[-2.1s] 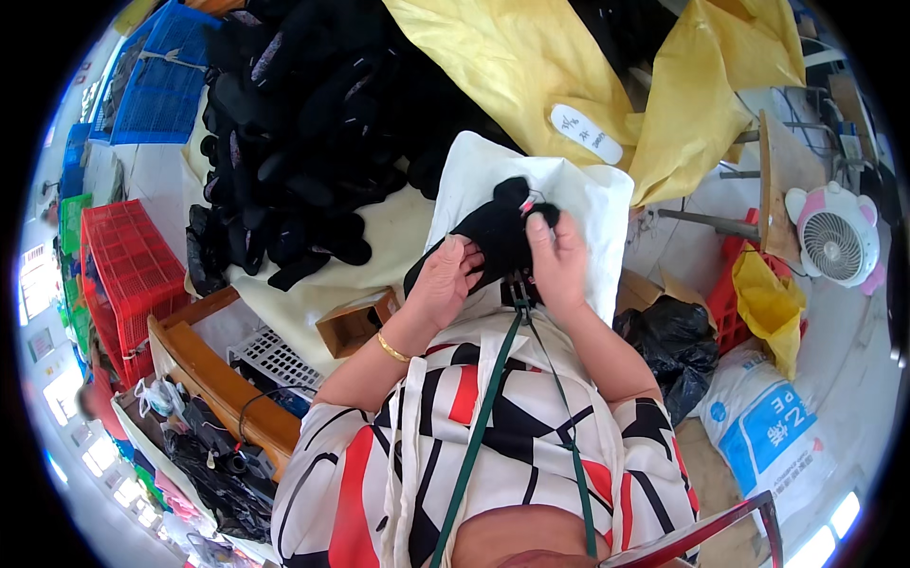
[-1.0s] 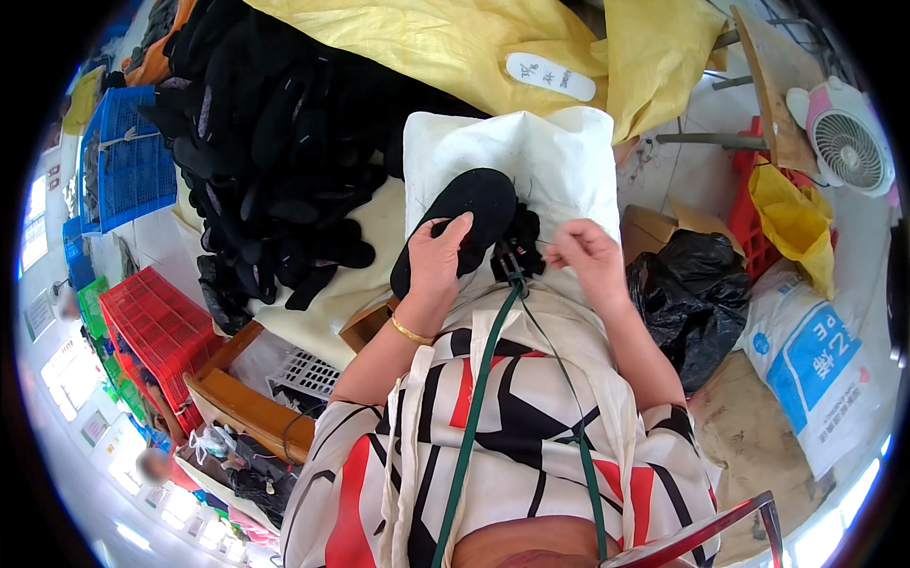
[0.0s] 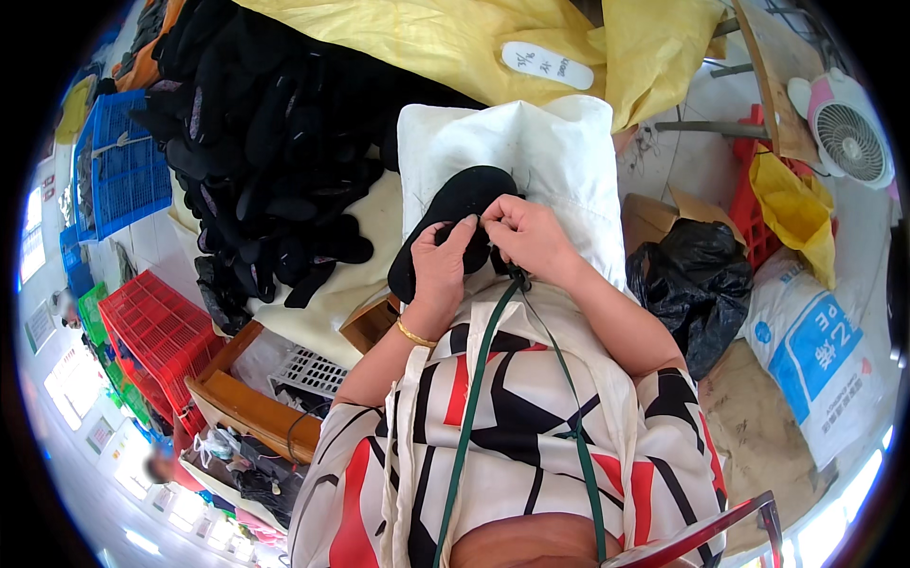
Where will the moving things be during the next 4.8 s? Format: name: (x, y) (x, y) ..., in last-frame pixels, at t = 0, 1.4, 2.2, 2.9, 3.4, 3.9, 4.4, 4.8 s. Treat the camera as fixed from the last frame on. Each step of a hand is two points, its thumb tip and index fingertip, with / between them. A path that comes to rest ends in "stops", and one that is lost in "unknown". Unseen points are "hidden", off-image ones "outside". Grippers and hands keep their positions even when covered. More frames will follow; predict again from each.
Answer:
black fabric shoe with bow: (458, 227) (441, 229) (489, 209) (521, 230) (518, 230) (517, 230) (511, 224) (513, 223)
sewing needle with black thread: (481, 220) hidden hidden (694, 237) (692, 237) (639, 241) (521, 250) (516, 258)
left hand: (471, 217)/(465, 221) (488, 218)/(487, 219) (519, 250)/(512, 227) (514, 261)/(512, 231) (518, 262)/(511, 238) (498, 243)/(504, 243) stops
right hand: (489, 225)/(489, 227) (486, 198)/(486, 193) (543, 219)/(539, 231) (701, 235)/(697, 248) (700, 244)/(694, 254) (653, 248)/(644, 244) (535, 267)/(530, 255) (532, 270)/(526, 260)

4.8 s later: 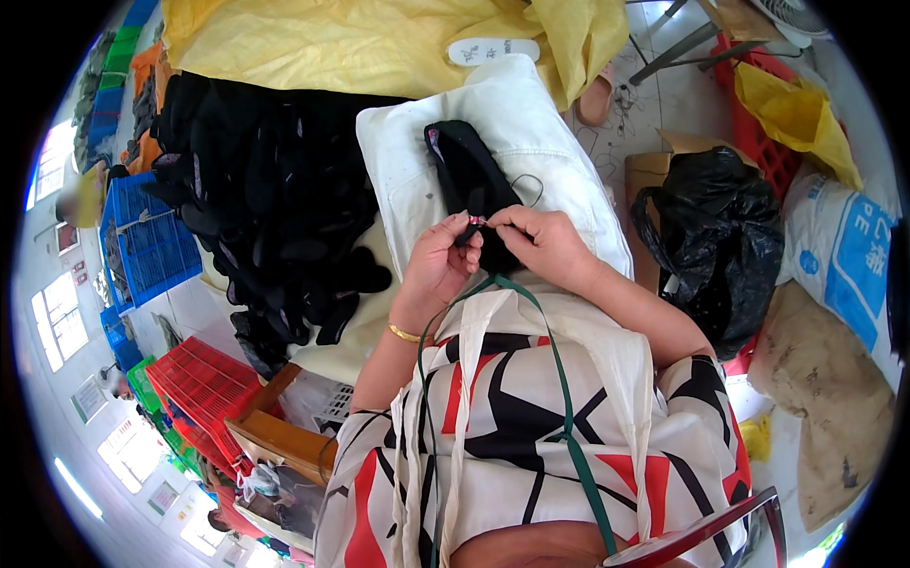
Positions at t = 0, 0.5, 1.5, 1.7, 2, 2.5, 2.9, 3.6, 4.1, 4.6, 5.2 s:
black fabric shoe with bow: (473, 190) (474, 189) (471, 186) (472, 185) (472, 186) (466, 190) (468, 190) (474, 196) (460, 210) stops
sewing needle with black thread: (483, 223) (483, 222) hidden hidden hidden (495, 229) (487, 228) (568, 165) (477, 250) (474, 255) (469, 254)
left hand: (459, 214)/(474, 221) (464, 217)/(474, 218) (498, 229)/(496, 225) (501, 231)/(496, 226) (503, 233)/(499, 230) (506, 240)/(501, 232) (503, 251)/(497, 239) (489, 251)/(484, 241) (464, 283)/(464, 270) stops
right hand: (503, 230)/(495, 222) (502, 229)/(496, 225) (518, 236)/(508, 231) (522, 238)/(511, 232) (516, 237)/(507, 227) (500, 226)/(503, 212) (504, 205)/(504, 218) (586, 157)/(576, 153) (489, 253)/(488, 253) (492, 259)/(483, 251) (480, 253)/(479, 245)

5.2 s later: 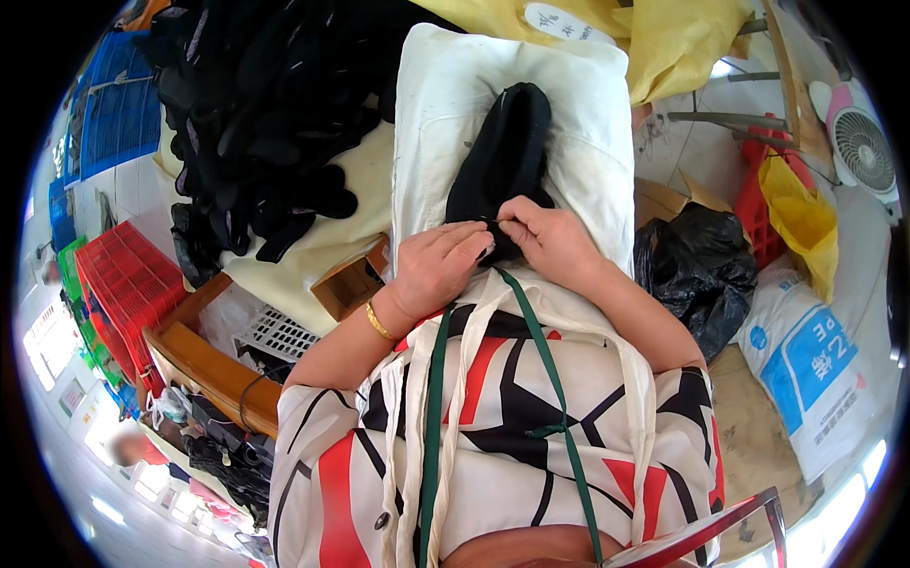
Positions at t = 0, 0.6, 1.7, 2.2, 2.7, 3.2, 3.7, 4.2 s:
sewing needle with black thread: (493, 220) (480, 203) (502, 231) (500, 232) (478, 215) (480, 164) (653, 121) (494, 198)
left hand: (481, 247)/(486, 238) (480, 242)/(486, 234) (483, 240)/(481, 226) (484, 238)/(482, 228) (472, 246)/(488, 232) (472, 244)/(493, 233) (477, 239)/(487, 225) (468, 232)/(484, 218)
right hand: (507, 224)/(507, 215) (486, 207)/(488, 204) (523, 244)/(518, 235) (522, 249)/(518, 239) (501, 225)/(499, 210) (486, 168)/(494, 170) (671, 110)/(657, 121) (522, 225)/(520, 217)

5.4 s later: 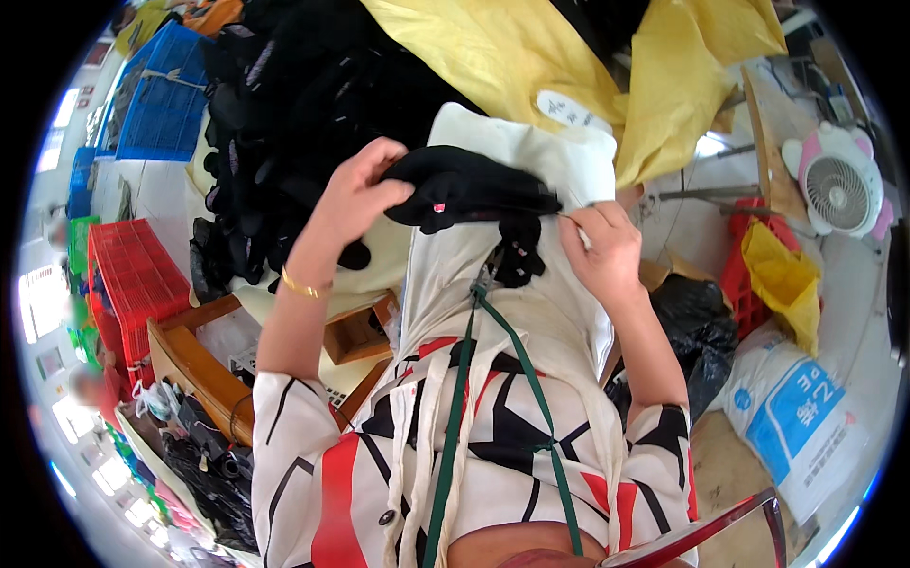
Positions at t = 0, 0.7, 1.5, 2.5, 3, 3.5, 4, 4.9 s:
black fabric shoe with bow: (466, 187) (480, 220) (477, 223) (483, 224) (487, 223) (492, 229) (474, 228) (473, 231)
sewing needle with black thread: (560, 214) hidden hidden (537, 167) (546, 196) (626, 245) (476, 198) (467, 200)
left hand: (410, 194)/(416, 173) (463, 204)/(451, 194) (469, 219)/(460, 213) (455, 183)/(450, 199) (453, 187)/(445, 184) (485, 190)/(451, 189) (450, 191)/(443, 196) (452, 188)/(443, 198)
right hand: (564, 221)/(573, 224) (478, 190)/(479, 172) (478, 209)/(484, 200) (537, 156)/(536, 175) (545, 191)/(540, 199) (639, 242)/(633, 238) (490, 212)/(488, 211) (475, 207)/(478, 206)

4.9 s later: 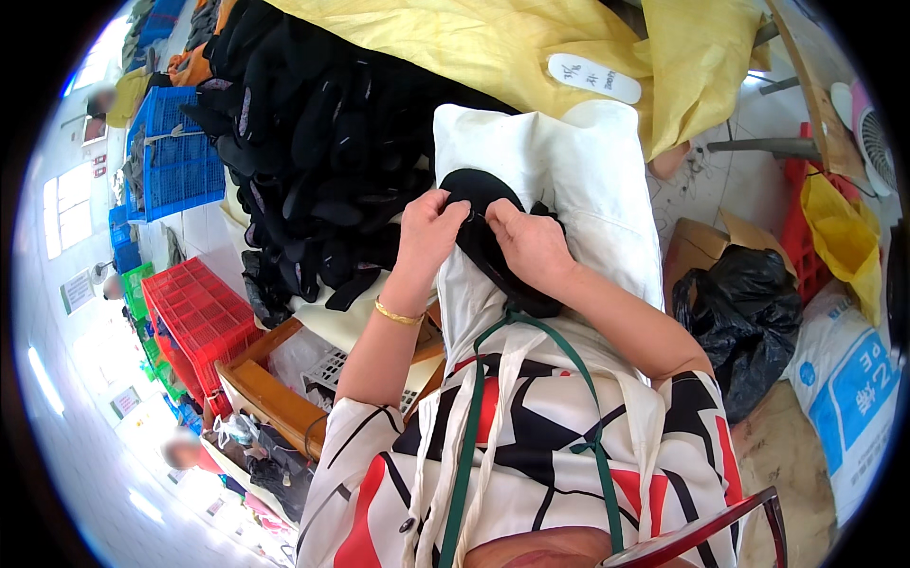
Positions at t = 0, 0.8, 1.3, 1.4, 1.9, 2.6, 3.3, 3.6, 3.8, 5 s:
black fabric shoe with bow: (496, 247) (503, 249) (509, 245) (509, 244) (513, 242) (504, 242) (522, 302) stops
sewing needle with black thread: (483, 214) (470, 202) (503, 172) (567, 139) (524, 186) (494, 181) (615, 257) (576, 291) (629, 266) (519, 256)
left hand: (466, 204)/(459, 216) (466, 204)/(470, 206) (473, 200)/(468, 210) (473, 200)/(467, 212) (473, 201)/(461, 210) (483, 213)/(468, 186) (528, 259)/(540, 237) (556, 266)/(536, 268) (540, 273)/(530, 271) (520, 256)/(518, 262)
right hand: (494, 222)/(497, 219) (484, 202)/(486, 197) (506, 147)/(505, 162) (573, 126)/(571, 141) (544, 187)/(533, 177) (498, 153)/(497, 185) (616, 253)/(608, 256) (578, 316)/(580, 308) (620, 284)/(617, 280) (640, 224)/(644, 221)

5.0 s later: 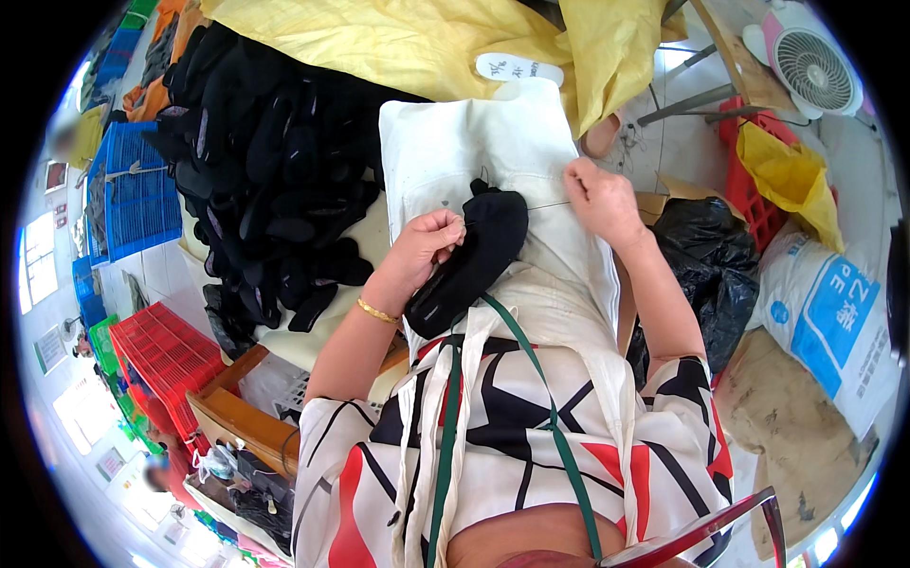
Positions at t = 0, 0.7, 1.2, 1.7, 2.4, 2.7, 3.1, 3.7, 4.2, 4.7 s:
sewing needle with black thread: (462, 224) hidden hidden (483, 214) hidden hidden hidden hidden hidden hidden
small black thread snips: hidden hidden hidden hidden hidden hidden hidden (490, 286) (531, 274) (522, 231)
left hand: (462, 223)/(462, 230) (489, 227)/(470, 210) (498, 235)/(485, 246) (481, 224)/(478, 220) (481, 225)/(479, 230) (505, 223)/(496, 222) (496, 215)/(485, 217) (478, 202)/(475, 200) (484, 203)/(482, 200) (485, 208)/(485, 213)
right hand: (571, 179)/(574, 176) (679, 205)/(675, 197) (572, 378)/(569, 377) (509, 224)/(509, 223) (599, 162)/(597, 168) (608, 174)/(608, 179) (621, 150)/(625, 155) (492, 274)/(522, 268) (538, 284)/(528, 269) (519, 238)/(528, 227)

